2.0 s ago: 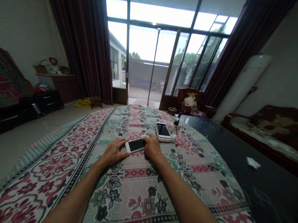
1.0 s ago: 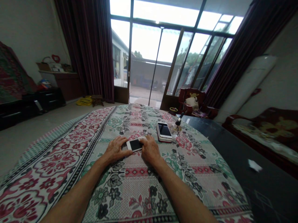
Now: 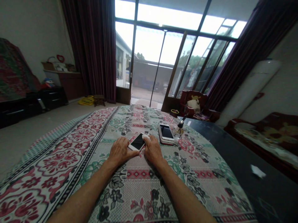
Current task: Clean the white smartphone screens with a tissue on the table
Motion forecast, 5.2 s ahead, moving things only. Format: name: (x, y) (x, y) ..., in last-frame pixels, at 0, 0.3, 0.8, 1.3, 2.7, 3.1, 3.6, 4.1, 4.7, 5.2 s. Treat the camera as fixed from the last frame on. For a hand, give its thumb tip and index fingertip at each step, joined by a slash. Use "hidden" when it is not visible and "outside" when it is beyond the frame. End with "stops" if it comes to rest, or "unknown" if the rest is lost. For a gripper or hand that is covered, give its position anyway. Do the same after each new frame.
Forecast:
white tissue: (146, 137) (146, 137) (140, 141) (140, 133) (139, 137) (135, 147) (141, 134) (136, 145) (140, 134) (137, 137)
left hand: (137, 151)/(130, 146) (133, 151)/(133, 146) (133, 149)/(134, 146) (133, 149)/(134, 145) (131, 148)/(134, 146) (130, 148)/(133, 148) (131, 148)/(133, 147) (131, 148)/(133, 148) (132, 147)/(134, 148) (133, 150)/(134, 152)
right hand: (147, 144)/(143, 137) (148, 143)/(143, 138) (142, 145)/(138, 143) (144, 137)/(138, 136) (143, 141)/(139, 141) (140, 149)/(137, 151) (145, 139)/(140, 139) (142, 148)/(137, 147) (144, 138)/(139, 137) (142, 141)/(136, 142)

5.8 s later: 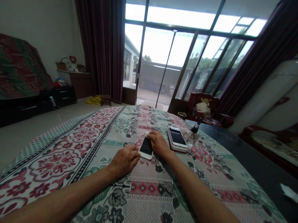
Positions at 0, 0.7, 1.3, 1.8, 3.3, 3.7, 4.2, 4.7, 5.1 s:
white tissue: (148, 134) (146, 154) (151, 149) (150, 150) (140, 155) (152, 152) (159, 166) (157, 165) (160, 160)
left hand: (138, 156)/(139, 159) (138, 156)/(139, 159) (139, 156)/(139, 158) (139, 155)/(139, 159) (134, 153)/(141, 152) (136, 152)/(141, 152) (136, 153)/(141, 154) (143, 159)/(142, 147) (145, 162)/(146, 144)
right hand: (152, 139)/(146, 138) (153, 162)/(147, 161) (156, 157)/(151, 158) (155, 156)/(152, 159) (147, 163)/(142, 165) (159, 154)/(153, 156) (157, 157)/(150, 156) (155, 155)/(148, 153) (159, 151)/(153, 150)

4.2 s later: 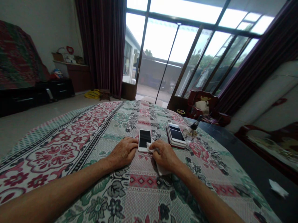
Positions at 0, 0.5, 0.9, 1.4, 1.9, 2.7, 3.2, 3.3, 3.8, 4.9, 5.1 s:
white smartphone: (145, 140) (144, 141) (145, 140) (145, 141) (145, 141) (139, 140) (144, 139) (145, 139) (143, 142) (141, 150) (143, 150)
white tissue: (157, 161) (156, 160) (159, 155) (156, 159) (156, 154) (158, 154) (159, 143) (159, 143) (159, 149) stops
left hand: (136, 148)/(141, 149) (142, 154)/(141, 142) (144, 157)/(146, 139) (134, 149)/(144, 140) (144, 152)/(145, 133) (140, 148)/(139, 140) (143, 148)/(151, 135) (143, 149)/(152, 135) (143, 149)/(150, 137) (145, 149)/(152, 144) (146, 149)/(155, 144)
right hand: (156, 152)/(149, 151) (154, 150)/(147, 147) (158, 146)/(152, 145) (155, 148)/(148, 147) (158, 146)/(151, 146) (159, 144)/(153, 141) (160, 135)/(157, 130) (160, 136)/(156, 131) (159, 139)/(151, 135) (160, 138)/(152, 133) (161, 137)/(153, 132)

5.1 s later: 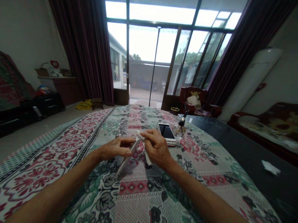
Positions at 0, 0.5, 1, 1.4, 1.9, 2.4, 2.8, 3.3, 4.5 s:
white smartphone: (129, 156) (130, 153) (130, 151) (131, 152) (126, 142) (128, 143) (128, 143) (125, 141) (124, 146)
white tissue: (146, 152) (143, 150) (141, 150) (143, 151) (132, 170) (134, 165) (134, 168) (133, 176) (129, 209)
left hand: (131, 154)/(141, 148) (133, 147)/(141, 146) (132, 148)/(141, 142) (133, 148)/(141, 142) (126, 138)/(132, 134) (129, 138)/(132, 137) (128, 138)/(132, 139) (124, 133)/(127, 137) (133, 140)/(130, 142)
right hand: (147, 140)/(138, 136) (146, 138)/(139, 132) (143, 141)/(136, 137) (144, 142)/(137, 137) (133, 158)/(123, 155) (135, 157)/(125, 153) (136, 156)/(126, 154) (133, 160)/(124, 159) (131, 159)/(134, 170)

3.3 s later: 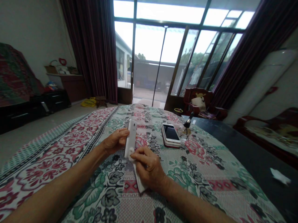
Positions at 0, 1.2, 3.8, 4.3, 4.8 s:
white smartphone: (131, 139) (129, 144) (170, 130) stops
white tissue: (138, 175) (135, 205) stops
left hand: (130, 131)/(133, 136) (139, 139)/(134, 141) (168, 130)/(165, 130) (168, 131)/(168, 133) (164, 129)/(164, 130)
right hand: (139, 159)/(129, 157) (136, 158)/(139, 169) (175, 135)/(175, 140) (176, 135)/(177, 141) (174, 136)/(173, 137)

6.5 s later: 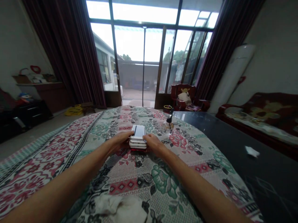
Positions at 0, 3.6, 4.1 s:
white smartphone: (138, 132) (41, 155) (41, 155)
white tissue: (120, 208) (137, 145) (138, 150)
stack of white smartphones: (138, 142) (41, 168) (41, 168)
left hand: (136, 133)/(136, 136) (121, 137)/(125, 144) (139, 148)/(139, 144)
right hand: (143, 138)/(143, 138) (133, 146)/(134, 148) (140, 138)/(139, 143)

